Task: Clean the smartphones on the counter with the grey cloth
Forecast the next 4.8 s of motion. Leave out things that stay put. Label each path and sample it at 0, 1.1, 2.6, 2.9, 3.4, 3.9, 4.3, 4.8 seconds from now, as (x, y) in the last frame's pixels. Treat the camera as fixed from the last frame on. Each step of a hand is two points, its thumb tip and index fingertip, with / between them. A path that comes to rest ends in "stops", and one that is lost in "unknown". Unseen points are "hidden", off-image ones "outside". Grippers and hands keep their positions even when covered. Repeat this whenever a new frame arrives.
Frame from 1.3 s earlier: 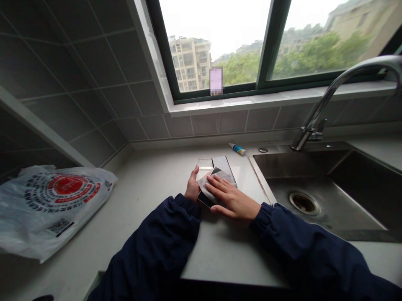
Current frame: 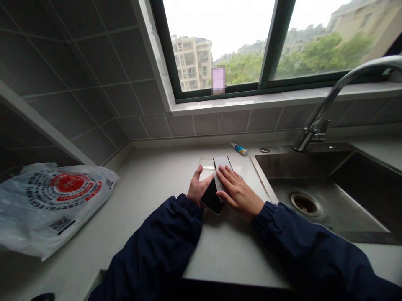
black smartphone: (217, 193) (214, 186) (215, 188) (219, 194) (220, 195) (219, 195) (213, 184) (209, 182)
grey cloth: (225, 181) (216, 192) (221, 189) (225, 185) (225, 185) (225, 185) (215, 193) (213, 192)
left hand: (203, 165)/(227, 167) (194, 165)/(221, 168) (197, 166)/(226, 167) (199, 166)/(227, 166) (200, 166)/(227, 168) (198, 166)/(226, 167) (190, 166)/(215, 165) (186, 167)/(212, 167)
right hand: (217, 193)/(214, 170) (210, 224)/(200, 192) (213, 202)/(208, 178) (216, 193)/(214, 170) unknown

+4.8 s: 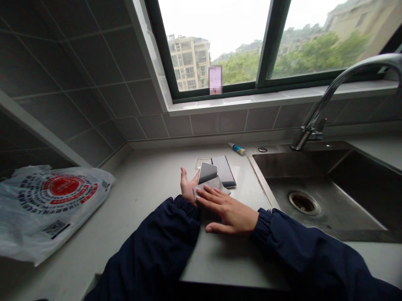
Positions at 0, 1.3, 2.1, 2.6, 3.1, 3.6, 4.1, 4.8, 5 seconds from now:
black smartphone: (207, 182) (216, 194) (218, 196) (217, 196) (211, 188) (208, 183) (208, 183) (214, 189) (214, 189)
grey cloth: (210, 193) (221, 185) (224, 183) (223, 182) (217, 190) (211, 193) (211, 193) (219, 188) (219, 188)
left hand: (183, 167)/(210, 167) (197, 167)/(224, 168) (198, 167)/(226, 169) (197, 166)/(224, 168) (193, 167)/(221, 167) (186, 167)/(213, 168) (186, 168)/(212, 167) (196, 168)/(224, 169) (196, 167)/(224, 168)
right hand: (206, 233)/(194, 198) (213, 194)/(211, 173) (215, 190)/(215, 170) (214, 192)/(214, 171) (210, 207)/(205, 181) (207, 230)/(195, 199) (206, 231)/(195, 199) (210, 201)/(206, 177) (211, 200)/(207, 177)

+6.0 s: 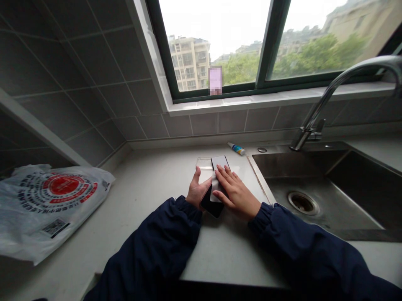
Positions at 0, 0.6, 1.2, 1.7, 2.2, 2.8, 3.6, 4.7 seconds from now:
black smartphone: (217, 196) (216, 195) (215, 194) (212, 189) (209, 185) (210, 185) (218, 196) (210, 185)
grey cloth: (222, 184) (222, 184) (220, 181) (216, 184) (209, 189) (209, 188) (223, 180) (210, 189)
left hand: (199, 167)/(226, 169) (196, 166)/(226, 169) (196, 166)/(224, 168) (194, 167)/(224, 168) (185, 169)/(211, 172) (188, 169)/(214, 168) (198, 167)/(225, 169) (189, 167)/(214, 168)
right hand: (213, 192)/(213, 169) (232, 181)/(226, 162) (213, 197)/(208, 175) (209, 209)/(203, 183) (206, 235)/(193, 199) (203, 223)/(195, 193) (214, 192)/(212, 170) (205, 232)/(196, 193)

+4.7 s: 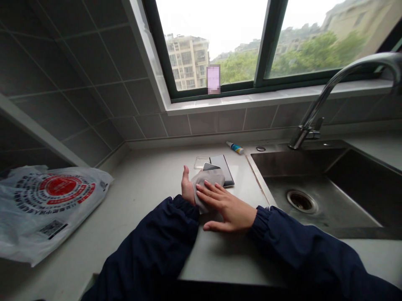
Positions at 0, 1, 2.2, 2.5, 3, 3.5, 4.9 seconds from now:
black smartphone: (209, 185) (208, 184) (216, 196) stops
grey cloth: (208, 188) (207, 188) (219, 178) stops
left hand: (188, 167)/(213, 167) (188, 166)/(212, 166) (198, 167)/(224, 168) stops
right hand: (203, 232)/(195, 192) (203, 219)/(194, 193) (212, 190)/(212, 168) (212, 191)/(211, 168) (212, 191)/(212, 169) (213, 191)/(212, 168) (234, 177)/(233, 155)

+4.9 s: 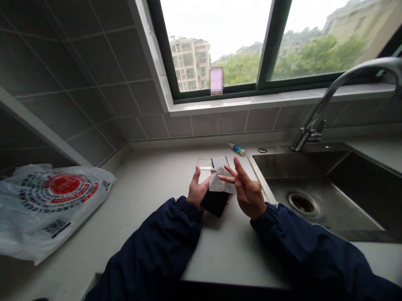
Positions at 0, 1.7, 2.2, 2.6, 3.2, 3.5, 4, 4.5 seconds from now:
black smartphone: (217, 196) (215, 193) (210, 186) (209, 186) (216, 194) (215, 194) (210, 187) (211, 187)
grey cloth: (222, 181) (218, 182) (210, 186) (208, 187) (220, 182) (219, 182) (211, 186) (216, 182)
left hand: (198, 167)/(225, 170) (197, 168)/(223, 168) (188, 169)/(213, 168) (187, 169)/(210, 170) (198, 168)/(226, 168) (197, 168)/(224, 168) (191, 168)/(218, 166) (194, 167)/(220, 167)
right hand: (236, 178)/(236, 156) (211, 203)/(207, 178) (207, 229)/(197, 197) (207, 229)/(196, 198) (211, 198)/(209, 175) (210, 200)/(208, 176) (206, 216)/(200, 188) (209, 203)/(205, 180)

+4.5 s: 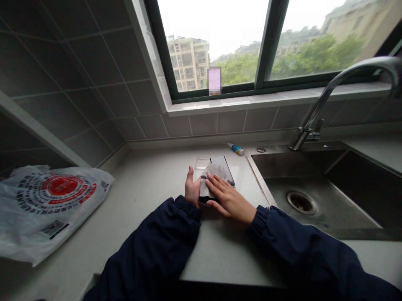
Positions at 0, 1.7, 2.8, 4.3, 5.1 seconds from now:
black smartphone: (210, 187) hidden (213, 189) (218, 199) (221, 201)
grey cloth: (214, 181) (207, 188) (216, 182) (220, 186) (221, 186)
right hand: (207, 203)/(203, 180) (203, 223)/(195, 192) (207, 205)/(205, 178) (211, 195)/(210, 175) (213, 192)/(212, 173)

